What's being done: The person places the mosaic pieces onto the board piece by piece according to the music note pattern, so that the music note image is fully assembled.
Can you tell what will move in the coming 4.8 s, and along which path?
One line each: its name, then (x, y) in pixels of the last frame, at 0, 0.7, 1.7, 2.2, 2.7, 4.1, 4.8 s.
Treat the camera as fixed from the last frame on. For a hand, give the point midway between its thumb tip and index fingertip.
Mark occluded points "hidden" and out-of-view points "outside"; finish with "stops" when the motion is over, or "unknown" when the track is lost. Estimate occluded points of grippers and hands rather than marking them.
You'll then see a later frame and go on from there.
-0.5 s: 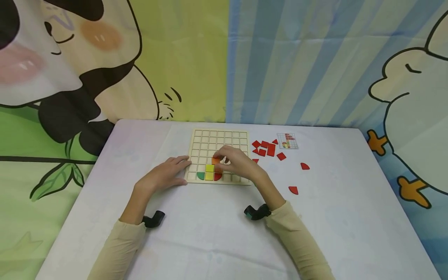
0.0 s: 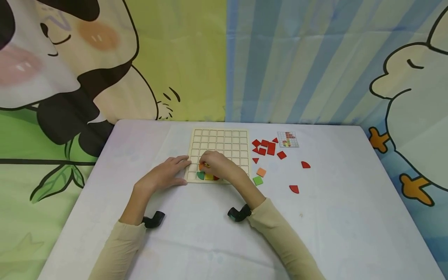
right hand: (198, 169) (196, 169) (197, 171) (197, 171) (199, 169) (260, 180) (256, 177)

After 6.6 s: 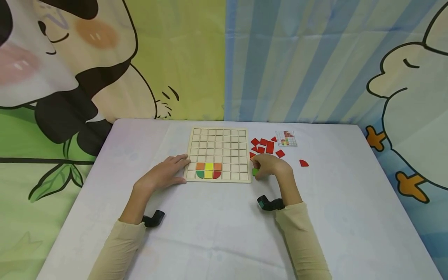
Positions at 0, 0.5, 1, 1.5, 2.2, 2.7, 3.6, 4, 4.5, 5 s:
green square tile: (255, 172) (233, 155) (219, 157) stops
red quarter-circle tile: (303, 163) (303, 163) (303, 163) (303, 163) (303, 163) (303, 163) (304, 163) (303, 161) (303, 154) (270, 134)
right hand: (256, 175) (230, 158) (215, 158) (214, 161) (214, 162) (215, 165) (301, 160) (301, 163) (300, 157) (267, 136)

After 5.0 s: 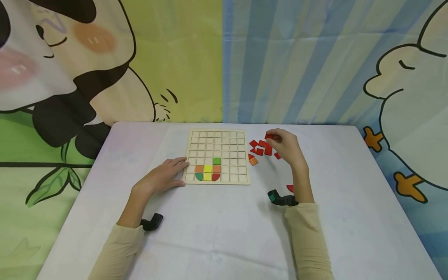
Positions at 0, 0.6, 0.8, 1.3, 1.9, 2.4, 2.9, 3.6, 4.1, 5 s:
red quarter-circle tile: (269, 136) (242, 142) (233, 146) (211, 159) (208, 160) stops
red quarter-circle tile: (290, 188) (290, 188) (290, 188) (290, 188) (290, 188) (290, 188) (290, 188) (290, 188) (290, 188) (285, 179)
right hand: (265, 138) (238, 143) (229, 148) (205, 160) (203, 162) (203, 162) (204, 164) (233, 144) (273, 154) (282, 176)

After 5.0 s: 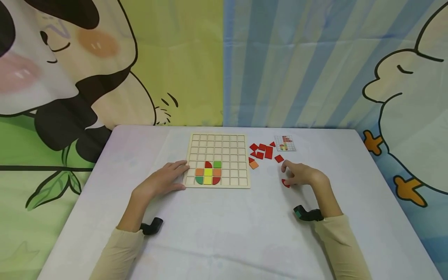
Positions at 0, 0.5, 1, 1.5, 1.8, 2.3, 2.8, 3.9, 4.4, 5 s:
red quarter-circle tile: (286, 183) (281, 173) (278, 171) (266, 161) (254, 164) (229, 155) (203, 148) (200, 165) stops
right hand: (283, 179) (278, 177) (275, 176) (261, 165) (253, 165) (227, 155) (200, 149) (197, 165) (202, 153) (261, 132)

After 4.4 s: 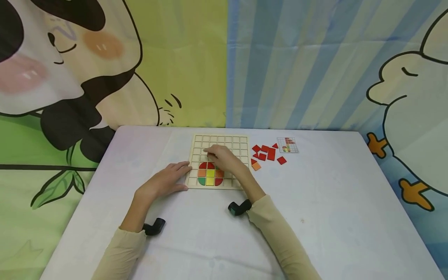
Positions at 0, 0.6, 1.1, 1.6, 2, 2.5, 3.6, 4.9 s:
orange square tile: (256, 166) (256, 166) (256, 166) (256, 167) (256, 167) (256, 167) (220, 158) (220, 158)
right hand: (204, 154) (264, 134) (258, 156) (256, 166) (255, 169) (254, 169) (217, 158) (221, 156)

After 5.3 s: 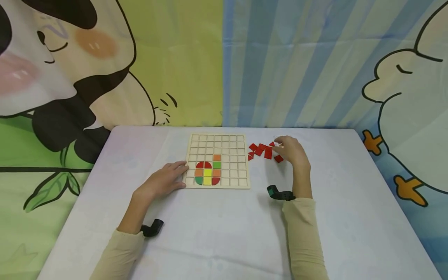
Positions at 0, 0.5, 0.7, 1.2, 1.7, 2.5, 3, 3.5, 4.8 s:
red square tile: (279, 159) (278, 158) (278, 159) (278, 158) (278, 157) (230, 141) (218, 151) stops
right hand: (271, 146) (278, 158) (278, 159) (276, 160) (277, 160) (229, 144) (215, 151) (214, 151) (237, 140)

